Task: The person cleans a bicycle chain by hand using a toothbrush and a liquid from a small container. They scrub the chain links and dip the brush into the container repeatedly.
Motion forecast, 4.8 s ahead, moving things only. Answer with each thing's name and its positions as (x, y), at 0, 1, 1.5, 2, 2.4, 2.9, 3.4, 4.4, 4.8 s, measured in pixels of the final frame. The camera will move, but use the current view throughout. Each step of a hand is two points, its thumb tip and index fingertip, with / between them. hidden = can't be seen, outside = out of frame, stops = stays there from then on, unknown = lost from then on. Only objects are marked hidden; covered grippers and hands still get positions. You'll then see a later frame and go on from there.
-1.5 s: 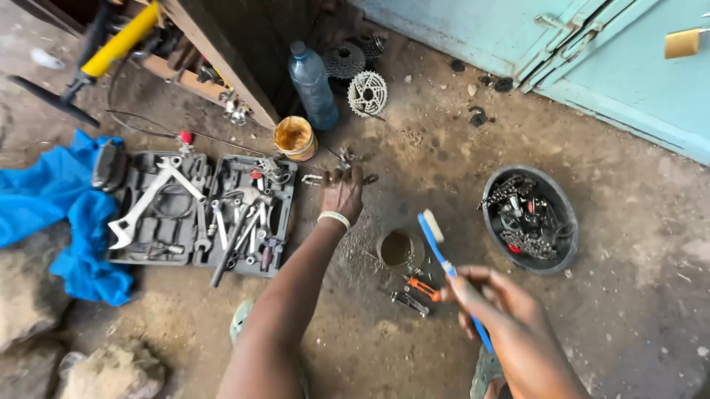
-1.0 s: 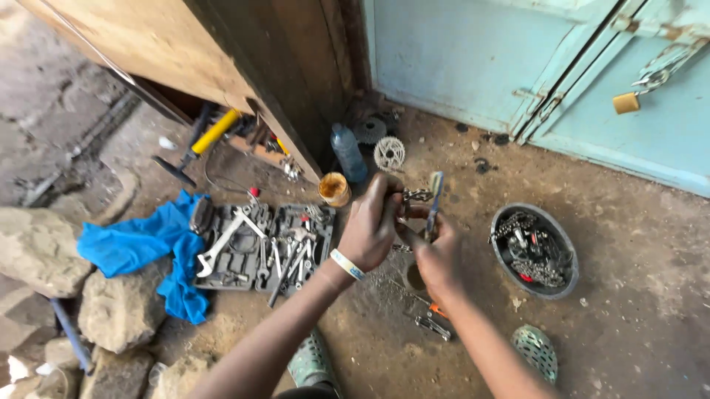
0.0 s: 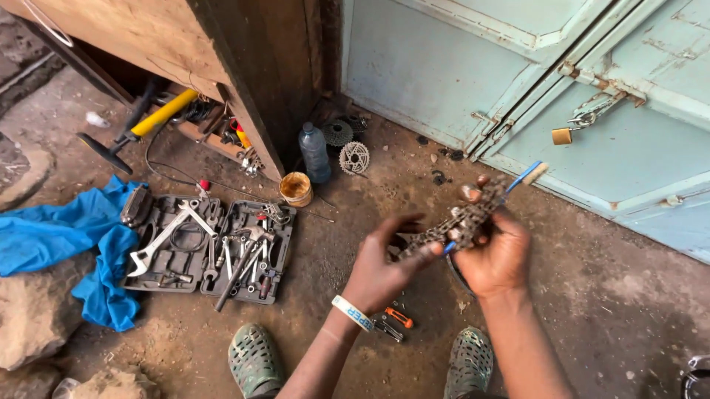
blue toothbrush: (496, 204) (492, 228) (461, 204) (493, 191) (530, 187) (542, 202) (549, 204) (544, 204) (538, 204)
bicycle chain: (457, 225) (421, 214) (407, 207) (438, 205) (440, 198) (447, 218) (450, 217) (445, 218) (443, 218)
left hand: (445, 250)/(425, 214) (401, 206)/(416, 217) (394, 199)/(412, 204) (423, 216)/(423, 212) (414, 201)/(407, 191) (416, 198)/(418, 197) (422, 199)/(423, 198) (419, 197)/(414, 192) (412, 192)/(414, 190)
right hand: (491, 194)/(482, 184) (469, 235)/(481, 215) (423, 201)/(430, 189) (477, 188)/(472, 181) (481, 191)/(487, 178) (491, 207)/(485, 198) (498, 206)/(491, 200) (486, 206)/(487, 203) (483, 210)/(482, 205)

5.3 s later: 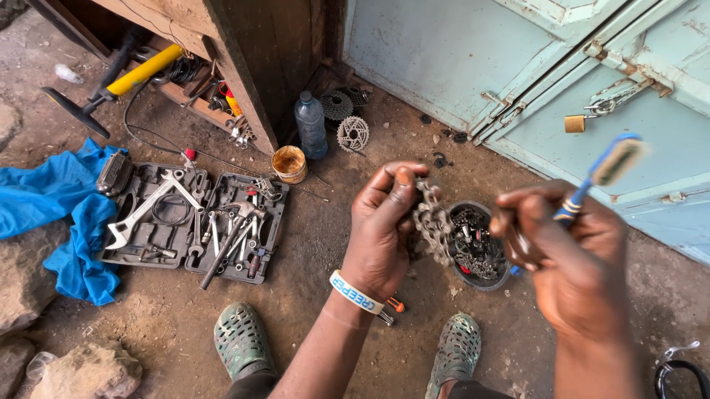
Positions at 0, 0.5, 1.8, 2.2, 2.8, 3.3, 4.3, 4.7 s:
blue toothbrush: (572, 206) (452, 224) (482, 203) (410, 205) (330, 224) (340, 222) (390, 220) (387, 218)
bicycle chain: (432, 222) (406, 200) (414, 230) (396, 203) (352, 196) (376, 197) (432, 225) (459, 230)
left hand: (413, 178)/(425, 172) (367, 158)/(384, 156) (434, 230)/(441, 217) (399, 195)/(408, 207) (338, 185)/(348, 189) (342, 185)/(363, 182) (394, 222)/(384, 234) (418, 221)/(395, 227)
right hand: (526, 210)/(507, 204) (416, 240)/(424, 230) (419, 221)/(441, 204) (416, 225)/(411, 179) (409, 234)/(420, 181) (394, 226)/(391, 207) (481, 192)/(492, 189) (520, 190)/(527, 190)

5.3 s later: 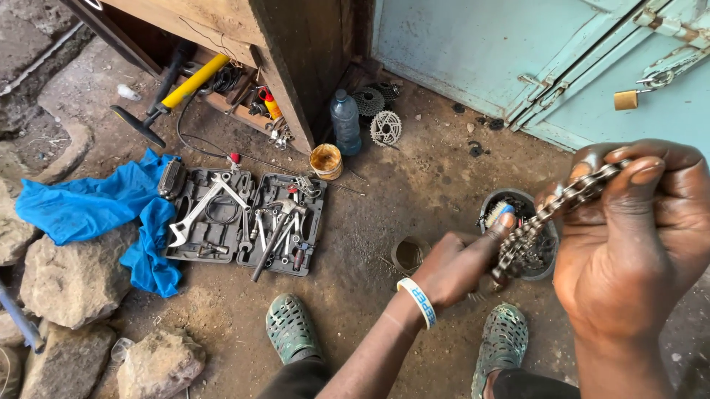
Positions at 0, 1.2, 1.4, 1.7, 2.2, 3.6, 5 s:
blue toothbrush: (499, 219) (423, 194) (422, 187) (435, 187) (443, 186) (515, 293) (503, 235)
bicycle chain: (535, 222) (476, 194) (471, 183) (496, 182) (532, 167) (510, 232) (535, 217)
left hand: (511, 214)/(474, 273) (460, 174)/(467, 174) (456, 167)/(466, 160) (459, 176)/(450, 189) (458, 189)/(446, 183) (533, 298)/(552, 294) (514, 241)/(502, 258)
right hand: (636, 163)/(624, 166) (480, 210)/(484, 199) (490, 204)/(491, 192) (533, 180)/(525, 175) (593, 162)/(588, 166) (498, 226)/(497, 213) (556, 202)/(554, 194)

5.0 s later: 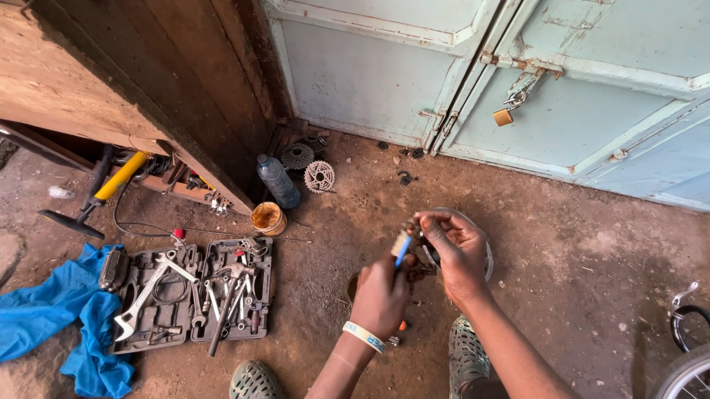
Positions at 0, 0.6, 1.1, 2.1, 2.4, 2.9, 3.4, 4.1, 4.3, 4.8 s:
blue toothbrush: (399, 258) (358, 244) (366, 248) (395, 256) (398, 263) (389, 262) (360, 244) (351, 241) (354, 240) (348, 241)
bicycle chain: (416, 238) (379, 235) (416, 240) (444, 225) (453, 230) (433, 234) (396, 238) (390, 242) (389, 242) (388, 226)
left hand: (408, 262)/(405, 279) (374, 240)/(381, 261) (377, 251)/(382, 252) (400, 261)/(395, 240) (404, 269)/(403, 258) (398, 268)/(390, 254) (376, 241)/(377, 229) (368, 239)/(376, 241) (370, 239)/(369, 243) (358, 231)/(363, 256)
right hand: (423, 224)/(421, 217) (395, 240)/(393, 232) (446, 233)/(438, 227) (463, 193)/(459, 188) (500, 186)/(494, 182) (459, 202)/(456, 191) (399, 235)/(395, 228) (386, 257)/(374, 227) (380, 265)/(374, 234) (410, 217)/(402, 214)

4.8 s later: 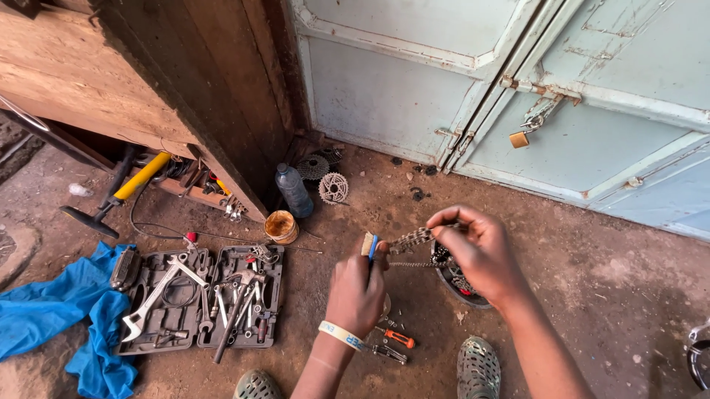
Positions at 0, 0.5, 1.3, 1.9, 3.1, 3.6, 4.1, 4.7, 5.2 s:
blue toothbrush: (372, 253) (339, 250) (419, 343) (376, 320) (332, 262) (336, 270) (312, 264) (338, 281) (323, 282)
bicycle chain: (413, 241) (396, 253) (407, 270) (444, 239) (402, 282) (372, 263) (383, 248) (462, 249) (470, 283)
left hand: (383, 243)/(385, 269) (363, 230)/(375, 240) (458, 353)/(451, 347) (393, 318)/(390, 319) (351, 228)/(355, 245) (352, 233)/(354, 248) (341, 234)/(327, 234) (352, 246)/(334, 248) (350, 256)/(321, 245)
right hand: (436, 233)/(428, 229) (410, 260)/(409, 248) (418, 234)/(402, 217) (501, 227)/(463, 213) (469, 242)/(456, 263) (387, 305)/(394, 315) (446, 255)/(450, 240) (607, 243)/(613, 268) (665, 306)/(670, 319)

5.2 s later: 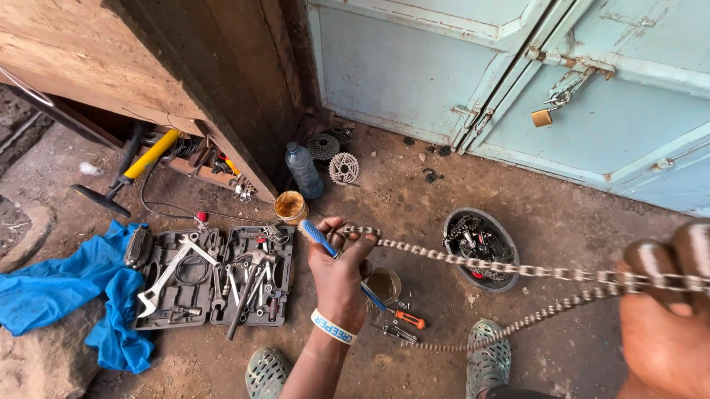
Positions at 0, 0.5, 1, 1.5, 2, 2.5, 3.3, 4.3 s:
blue toothbrush: (341, 263) (331, 272) (369, 247) (383, 259) (371, 266) (331, 255) (360, 260) (365, 258)
bicycle chain: (499, 267) (506, 243) (430, 252) (400, 255) (373, 269) (333, 323) (383, 296) (385, 288)
left hand: (368, 236)/(338, 225) (345, 237)/(337, 232) (396, 248)/(401, 234) (407, 265)/(399, 266) (376, 273)/(382, 248) (346, 255)/(345, 239) (378, 264)/(370, 254) (380, 262)/(371, 250)
right hand: outside (693, 252)/(672, 248) (495, 242)/(534, 196) (441, 225)/(458, 204) (434, 232)/(437, 210) (424, 266)/(425, 239) (389, 287)/(386, 277) (396, 268)/(398, 260)

